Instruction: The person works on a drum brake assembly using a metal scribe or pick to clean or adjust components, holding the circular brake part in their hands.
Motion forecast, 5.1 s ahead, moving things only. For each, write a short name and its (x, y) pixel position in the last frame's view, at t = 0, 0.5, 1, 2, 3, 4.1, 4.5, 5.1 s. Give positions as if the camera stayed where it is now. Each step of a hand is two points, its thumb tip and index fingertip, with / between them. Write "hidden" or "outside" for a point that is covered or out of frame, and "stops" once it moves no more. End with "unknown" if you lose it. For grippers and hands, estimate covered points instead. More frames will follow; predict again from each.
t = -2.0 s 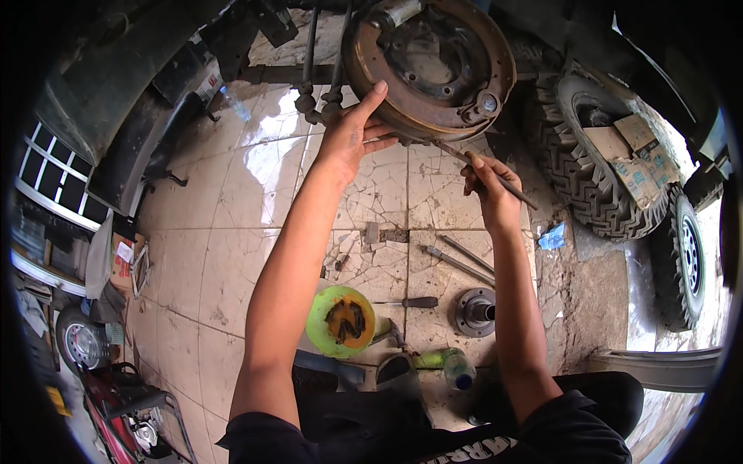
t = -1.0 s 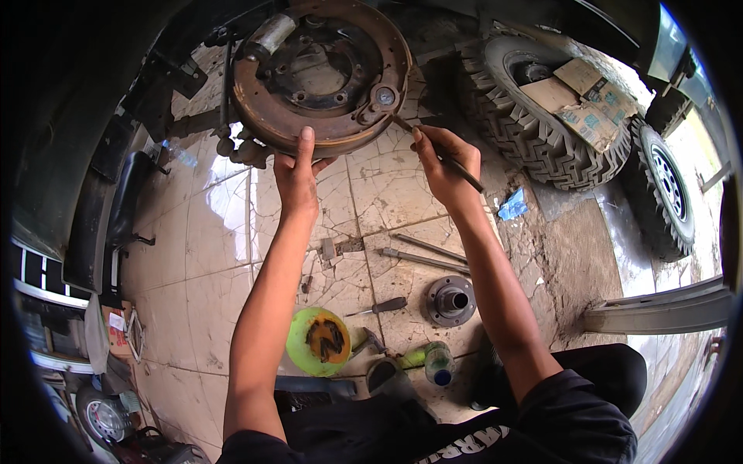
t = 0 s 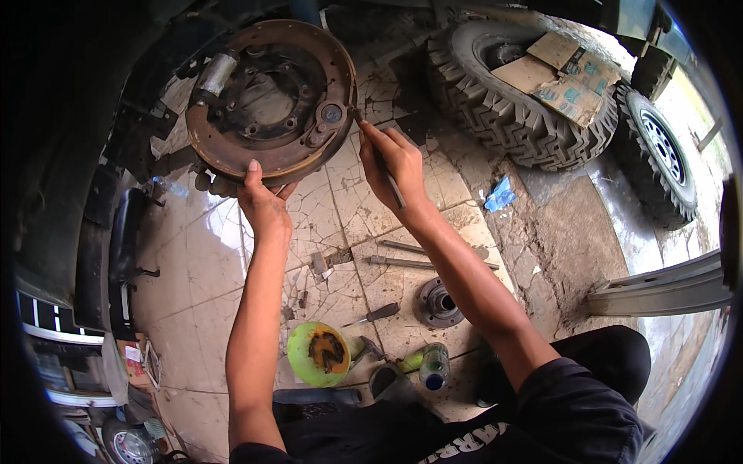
long metal chisel-like pick: (380, 160) (424, 139) (338, 36) (351, 91) (419, 13) (384, 138) (370, 179) (378, 143)
left hand: (252, 159)/(256, 158) (257, 161)/(255, 153) (249, 159)/(238, 145) (209, 142)/(216, 130) (208, 128)/(213, 139) (224, 126)/(222, 134) (224, 120)/(223, 132) (225, 125)/(209, 139)
right hand: (366, 142)/(364, 125) (413, 106)/(405, 95) (332, 34)/(335, 50) (331, 66)/(344, 87) outside/(375, 17) (363, 124)/(353, 118) (356, 179)/(350, 164) (354, 141)/(345, 133)

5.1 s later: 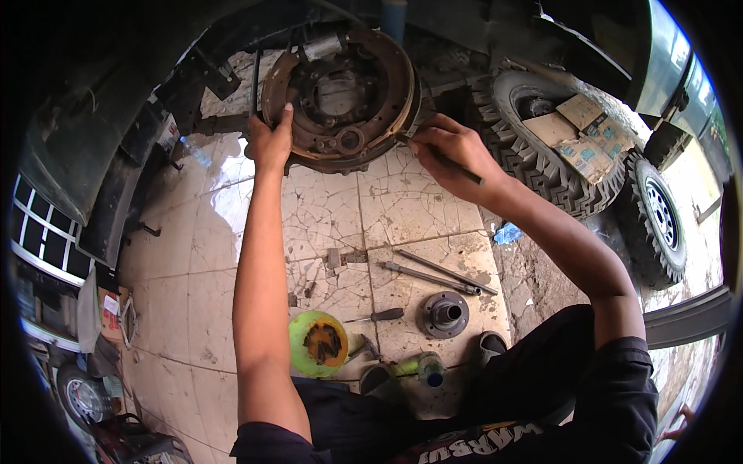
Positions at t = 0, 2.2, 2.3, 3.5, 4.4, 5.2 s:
long metal chisel-like pick: (440, 158) (430, 193) (428, 189) (453, 166) (455, 163) (456, 154)
left hand: (289, 106)/(263, 115) (288, 106)/(263, 114) (287, 107)/(261, 115) (382, 145)/(373, 130) (409, 198)/(401, 184) (365, 170)/(366, 173)
right hand: (421, 151)/(415, 143) (414, 176)/(412, 171) (414, 175)/(411, 170) (432, 147)/(433, 162) (456, 132)/(446, 156) (456, 124)/(437, 155)

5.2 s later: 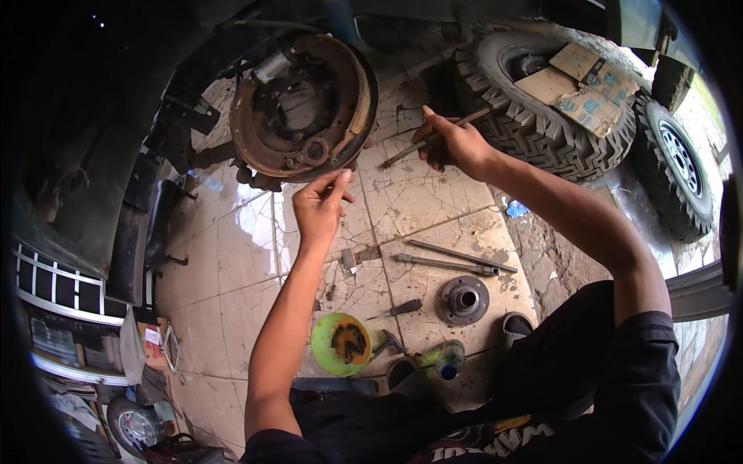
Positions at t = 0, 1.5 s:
left hand: (343, 174)/(348, 176) (354, 147)/(353, 144)

